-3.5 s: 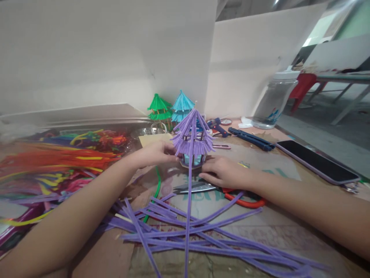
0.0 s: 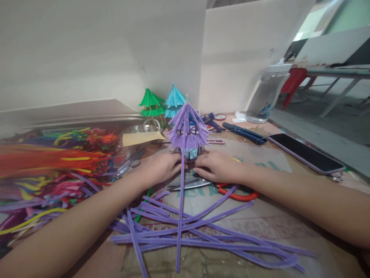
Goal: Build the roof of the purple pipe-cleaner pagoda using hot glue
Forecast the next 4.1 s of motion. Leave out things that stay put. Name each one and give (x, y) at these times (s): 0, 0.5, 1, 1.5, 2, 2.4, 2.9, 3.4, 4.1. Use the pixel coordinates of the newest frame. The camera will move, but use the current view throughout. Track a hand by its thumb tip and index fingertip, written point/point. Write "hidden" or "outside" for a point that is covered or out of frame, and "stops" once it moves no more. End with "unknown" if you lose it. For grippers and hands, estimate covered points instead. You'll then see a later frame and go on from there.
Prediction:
left hand: (184, 165)/(184, 164) (183, 162)/(182, 162) (181, 166)/(185, 167) (180, 163)/(180, 164) (188, 173)/(191, 170) (193, 178)/(194, 173) (191, 175)/(188, 176) (162, 147)/(158, 152) (167, 148)/(163, 152)

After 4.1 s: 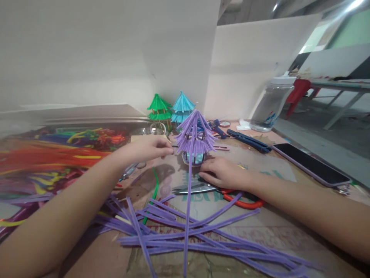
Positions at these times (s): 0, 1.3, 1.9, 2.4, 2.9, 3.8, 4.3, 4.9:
blue hot glue gun: (216, 127) (216, 127) (216, 127) (216, 127) (216, 127) (216, 127) (215, 127) (251, 94)
left hand: (175, 151)/(170, 155) (184, 159)/(179, 165) (183, 154)/(179, 161) (175, 155)/(177, 157) (182, 158)/(186, 152) (182, 156)/(188, 151) (181, 158)/(185, 157) (173, 127)/(172, 127)
right hand: (199, 175)/(202, 179) (199, 175)/(202, 179) (199, 176)/(202, 179) (200, 176)/(202, 179) (201, 183)/(210, 185) (227, 133)/(227, 131) (212, 132)/(214, 129) (236, 105)/(236, 108)

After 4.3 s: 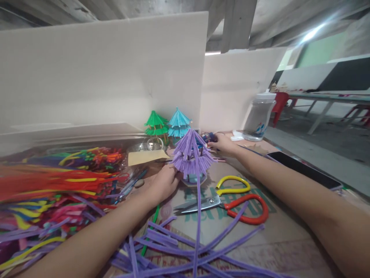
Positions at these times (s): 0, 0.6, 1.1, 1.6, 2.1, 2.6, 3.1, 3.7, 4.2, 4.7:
blue hot glue gun: (210, 139) (241, 111) (254, 123) (250, 132) (250, 131) (255, 121) (253, 122) (251, 123) (250, 125) (249, 127)
left hand: (180, 173)/(185, 172) (173, 145)/(171, 144) (188, 156)/(201, 138) (200, 165)/(203, 134) (193, 147)/(189, 146) (195, 145)/(184, 152) (204, 148)/(191, 158) (197, 149)/(189, 147) (197, 148)/(197, 159) (196, 152)/(198, 157)
right hand: (209, 144)/(210, 141) (228, 121)/(229, 122) (235, 129)/(230, 135) (237, 141)/(233, 146) (236, 137)/(232, 146) (240, 122)/(238, 139) (240, 125)/(235, 138) (238, 127)/(233, 141) (237, 129)/(232, 143) (234, 131)/(231, 143)

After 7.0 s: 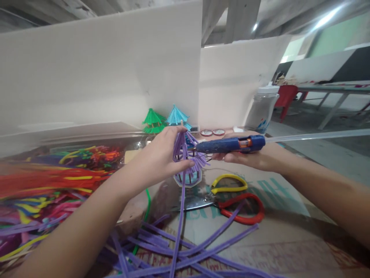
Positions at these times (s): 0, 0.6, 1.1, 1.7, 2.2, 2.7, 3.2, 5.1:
left hand: (192, 161)/(187, 131) (185, 157)/(190, 132) (185, 158)/(190, 132) (186, 158)/(191, 132) (185, 158)/(191, 132) (186, 158)/(192, 132) (186, 158)/(192, 132) (182, 137)/(179, 113)
right hand: (221, 160)/(214, 151) (218, 163)/(214, 156) (217, 166)/(201, 145) (217, 167)/(207, 152) (216, 165)/(212, 154) (217, 163)/(216, 156) (217, 164)/(210, 154) unknown

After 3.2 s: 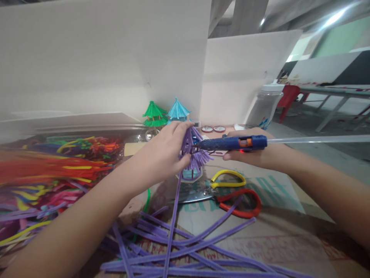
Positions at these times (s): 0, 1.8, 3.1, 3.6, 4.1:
purple pipe-cleaner pagoda: (190, 151) (187, 150) (180, 150) stops
blue hot glue gun: (234, 144) hidden (210, 133) (206, 131) (206, 131)
left hand: (187, 152)/(195, 127) (185, 130)/(182, 106) (179, 119)/(176, 122) (178, 121)/(180, 121) (178, 121)/(180, 121)

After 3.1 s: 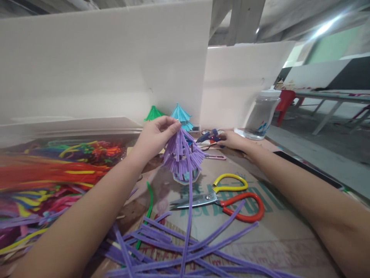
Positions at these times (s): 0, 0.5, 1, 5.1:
right hand: (218, 144)/(217, 142) (206, 155)/(195, 153) (204, 166)/(194, 171) (230, 132)/(228, 137)

